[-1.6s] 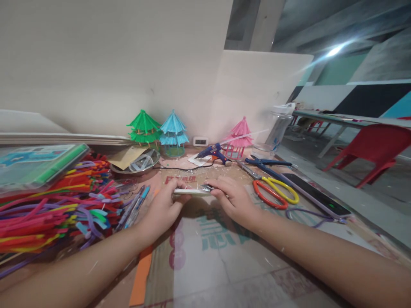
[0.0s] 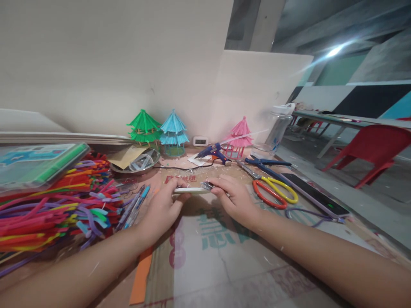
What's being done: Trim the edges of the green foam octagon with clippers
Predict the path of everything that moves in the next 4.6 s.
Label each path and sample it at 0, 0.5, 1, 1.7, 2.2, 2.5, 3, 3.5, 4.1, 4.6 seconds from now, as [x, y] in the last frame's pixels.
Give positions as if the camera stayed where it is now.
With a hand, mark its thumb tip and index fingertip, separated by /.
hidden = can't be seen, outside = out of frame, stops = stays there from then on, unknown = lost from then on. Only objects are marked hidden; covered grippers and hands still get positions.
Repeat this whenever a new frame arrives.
left hand: [187, 192]/[187, 192] [175, 196]/[185, 188] [177, 195]/[186, 189] [186, 188]/[184, 186] [188, 190]/[183, 185] [188, 189]/[189, 185] [186, 192]/[187, 191] stops

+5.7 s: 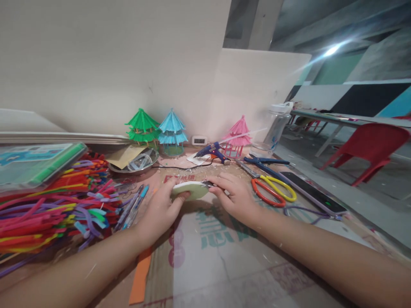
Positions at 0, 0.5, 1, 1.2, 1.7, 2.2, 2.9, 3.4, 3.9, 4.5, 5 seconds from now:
small metal clippers: [209, 184] [207, 187] [207, 186] [206, 186] [207, 186] [207, 186] [208, 185] [206, 187] [206, 187] [206, 186] [214, 177]
left hand: [185, 191]/[185, 191] [185, 194]/[187, 194] [186, 194]/[187, 194] [186, 194]/[187, 193] [187, 193]/[188, 192] [187, 193]/[187, 194] [178, 192]/[183, 186] [174, 193]/[182, 185] [178, 190]/[183, 186] [176, 191]/[183, 186] [184, 187]/[180, 186]
right hand: [210, 188]/[204, 182] [209, 192]/[202, 184] [209, 191]/[203, 183] [209, 191]/[203, 184] [210, 190]/[203, 184] [209, 190]/[203, 185] [210, 188]/[204, 183] [209, 192]/[204, 187] [209, 192]/[203, 187] [209, 191]/[204, 186] [214, 179]/[207, 175]

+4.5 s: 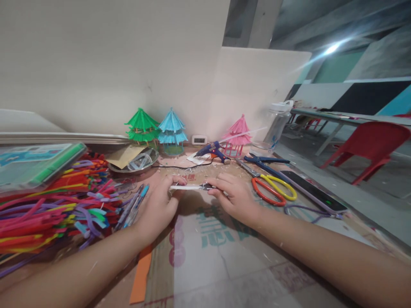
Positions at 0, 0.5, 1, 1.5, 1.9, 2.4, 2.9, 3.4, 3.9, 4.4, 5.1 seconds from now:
small metal clippers: [206, 186] [214, 176] [212, 178] [209, 184] [210, 184] [212, 183] [207, 187] stops
left hand: [176, 191]/[183, 186] [184, 187]/[180, 185] [183, 188]/[183, 185] [179, 190]/[183, 186] [179, 190]/[184, 186] [179, 189]/[182, 186] [179, 192]/[186, 188] stops
right hand: [209, 190]/[204, 185] [214, 179]/[207, 175] [214, 179]/[206, 176] [209, 187]/[203, 184] [209, 187]/[203, 185] [211, 185]/[205, 180] [208, 191]/[201, 187] stops

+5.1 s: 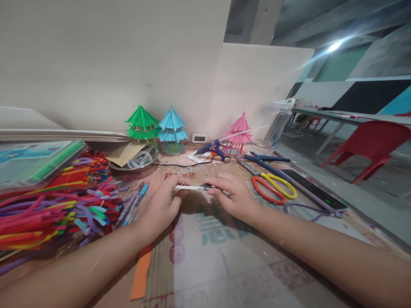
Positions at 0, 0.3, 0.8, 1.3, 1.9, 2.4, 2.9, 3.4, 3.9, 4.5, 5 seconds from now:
small metal clippers: [206, 186] [205, 187] [207, 185] [206, 186] [206, 185] [206, 185] [205, 186] [211, 178] [217, 177] [218, 177] [215, 184]
right hand: [209, 189]/[202, 185] [208, 191]/[200, 186] [209, 187]/[201, 182] [208, 189]/[201, 184] [208, 189]/[201, 183] [209, 188]/[201, 184] [209, 189]/[201, 184] [212, 179]/[204, 176] [208, 180]/[205, 174] [209, 178]/[209, 178] [207, 186]/[203, 184]

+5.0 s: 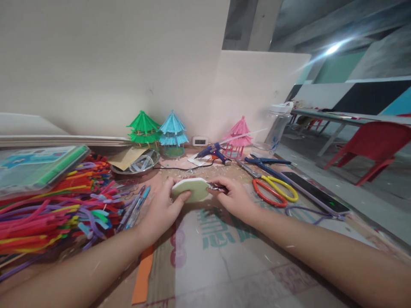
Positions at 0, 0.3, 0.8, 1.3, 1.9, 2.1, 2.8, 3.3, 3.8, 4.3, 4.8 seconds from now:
small metal clippers: [216, 187] [217, 182] [207, 187] [206, 188] [208, 186] [208, 187] [207, 187] [207, 187] [207, 187] [210, 185] [215, 188]
left hand: [188, 191]/[187, 187] [188, 190]/[190, 188] [178, 195]/[192, 186] [178, 196]/[194, 187] [184, 191]/[192, 186] [185, 191]/[193, 188] [184, 192]/[191, 190] [186, 192]/[193, 190] [186, 193]/[193, 192] [187, 191]/[193, 191] [186, 189]/[187, 186]

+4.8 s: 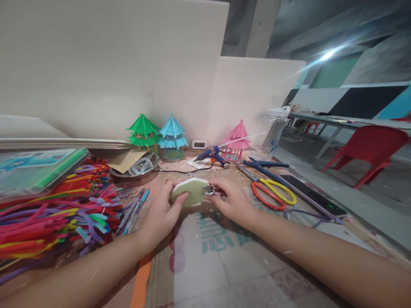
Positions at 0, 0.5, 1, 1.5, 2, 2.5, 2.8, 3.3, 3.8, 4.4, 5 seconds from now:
small metal clippers: [214, 192] [214, 190] [208, 190] [207, 192] [208, 190] [206, 194] [206, 194] [216, 185] [213, 187] [207, 190] [208, 188]
left hand: [185, 193]/[186, 189] [186, 195]/[191, 193] [187, 196]/[193, 195] [188, 197]/[194, 197] [188, 197]/[193, 196] [190, 199]/[196, 198] [190, 199]/[196, 199] [185, 190]/[184, 190] [187, 194]/[189, 193] [186, 195]/[191, 196] [187, 195]/[190, 197]

